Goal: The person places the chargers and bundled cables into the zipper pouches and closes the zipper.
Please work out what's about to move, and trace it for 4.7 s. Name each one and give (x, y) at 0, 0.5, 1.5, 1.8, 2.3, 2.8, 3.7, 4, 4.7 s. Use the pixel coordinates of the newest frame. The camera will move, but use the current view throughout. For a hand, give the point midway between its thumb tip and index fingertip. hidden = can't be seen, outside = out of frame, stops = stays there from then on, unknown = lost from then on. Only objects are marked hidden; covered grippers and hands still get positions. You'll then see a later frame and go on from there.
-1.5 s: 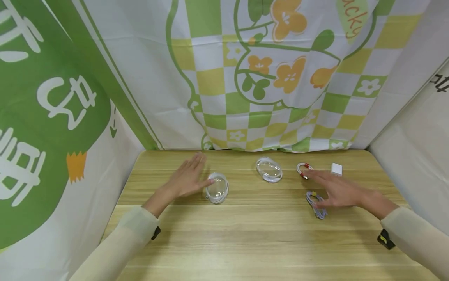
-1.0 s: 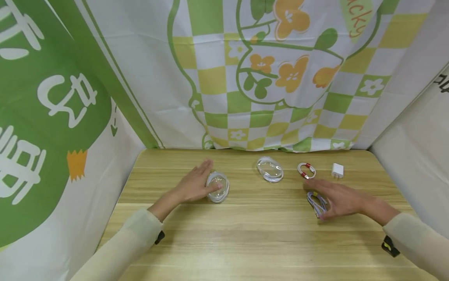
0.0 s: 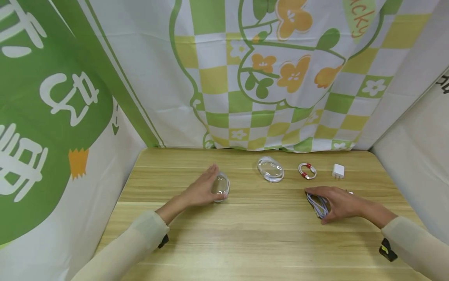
lavender bundled cable with yellow tie: (318, 205) (316, 205) (312, 201) (308, 200) (301, 199) (292, 196) (274, 189) (267, 187) (251, 184)
left hand: (216, 180) (218, 181) (217, 178) (216, 177) (215, 175) (213, 177) (208, 176) (207, 177) (206, 180)
right hand: (304, 204) (303, 203) (299, 200) (296, 199) (288, 197) (280, 193) (263, 188) (256, 185) (241, 183)

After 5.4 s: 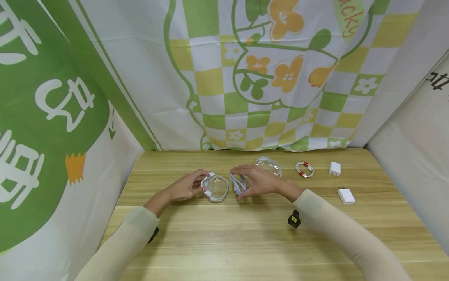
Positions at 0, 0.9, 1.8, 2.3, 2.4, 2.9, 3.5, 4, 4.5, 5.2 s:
lavender bundled cable with yellow tie: (239, 184) (226, 186) (220, 188) (219, 188) stops
right hand: (229, 184) (217, 184) (209, 188) stops

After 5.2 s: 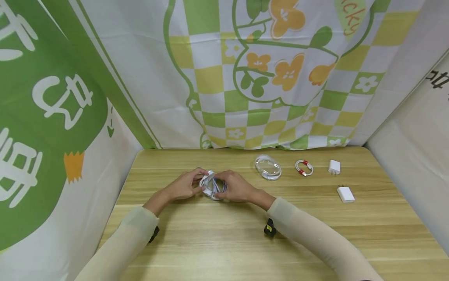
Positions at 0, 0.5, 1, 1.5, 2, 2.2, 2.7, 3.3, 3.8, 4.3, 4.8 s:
right hand: (208, 185) (209, 185) (208, 185) (208, 187) (208, 191) (208, 191) (209, 189) (210, 184) (215, 177) (224, 176) (232, 177)

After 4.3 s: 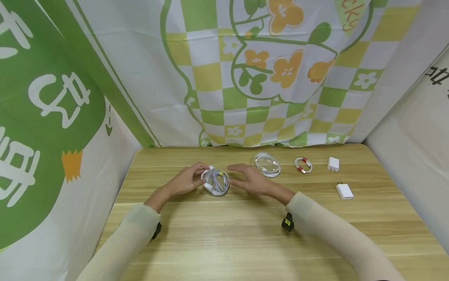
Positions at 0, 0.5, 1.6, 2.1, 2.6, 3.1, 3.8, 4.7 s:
right hand: (223, 174) (231, 175) (254, 172) (268, 171) (280, 170) (292, 172) (305, 173) (321, 180)

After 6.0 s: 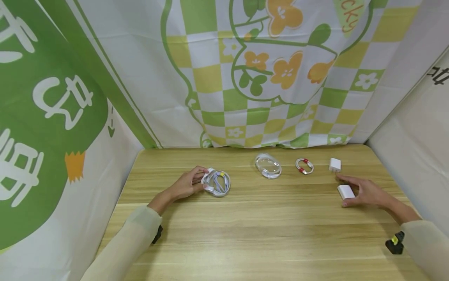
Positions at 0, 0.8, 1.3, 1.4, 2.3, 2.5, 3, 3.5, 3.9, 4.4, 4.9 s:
white rectangular charger: (346, 192) (346, 192) (344, 190) (344, 190) (340, 186) (337, 186) (328, 184) (320, 182) (310, 181) (301, 180) (293, 180)
right hand: (330, 189) (329, 189) (329, 188) (329, 188) (325, 186) (323, 186) (315, 184) (307, 182) (298, 181) (289, 180) (282, 179)

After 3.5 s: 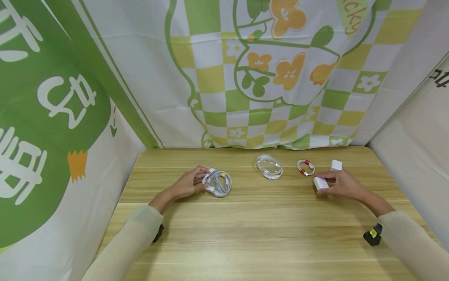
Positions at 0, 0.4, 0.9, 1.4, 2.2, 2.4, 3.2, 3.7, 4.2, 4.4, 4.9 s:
white rectangular charger: (321, 183) (312, 182) (303, 181) (295, 181) (285, 180) (283, 180) (276, 178) (271, 177) (265, 174) (263, 174) (257, 175)
right hand: (308, 183) (299, 182) (290, 181) (283, 180) (272, 180) (271, 180) (264, 179) (259, 177) (254, 175) (252, 175) (246, 175)

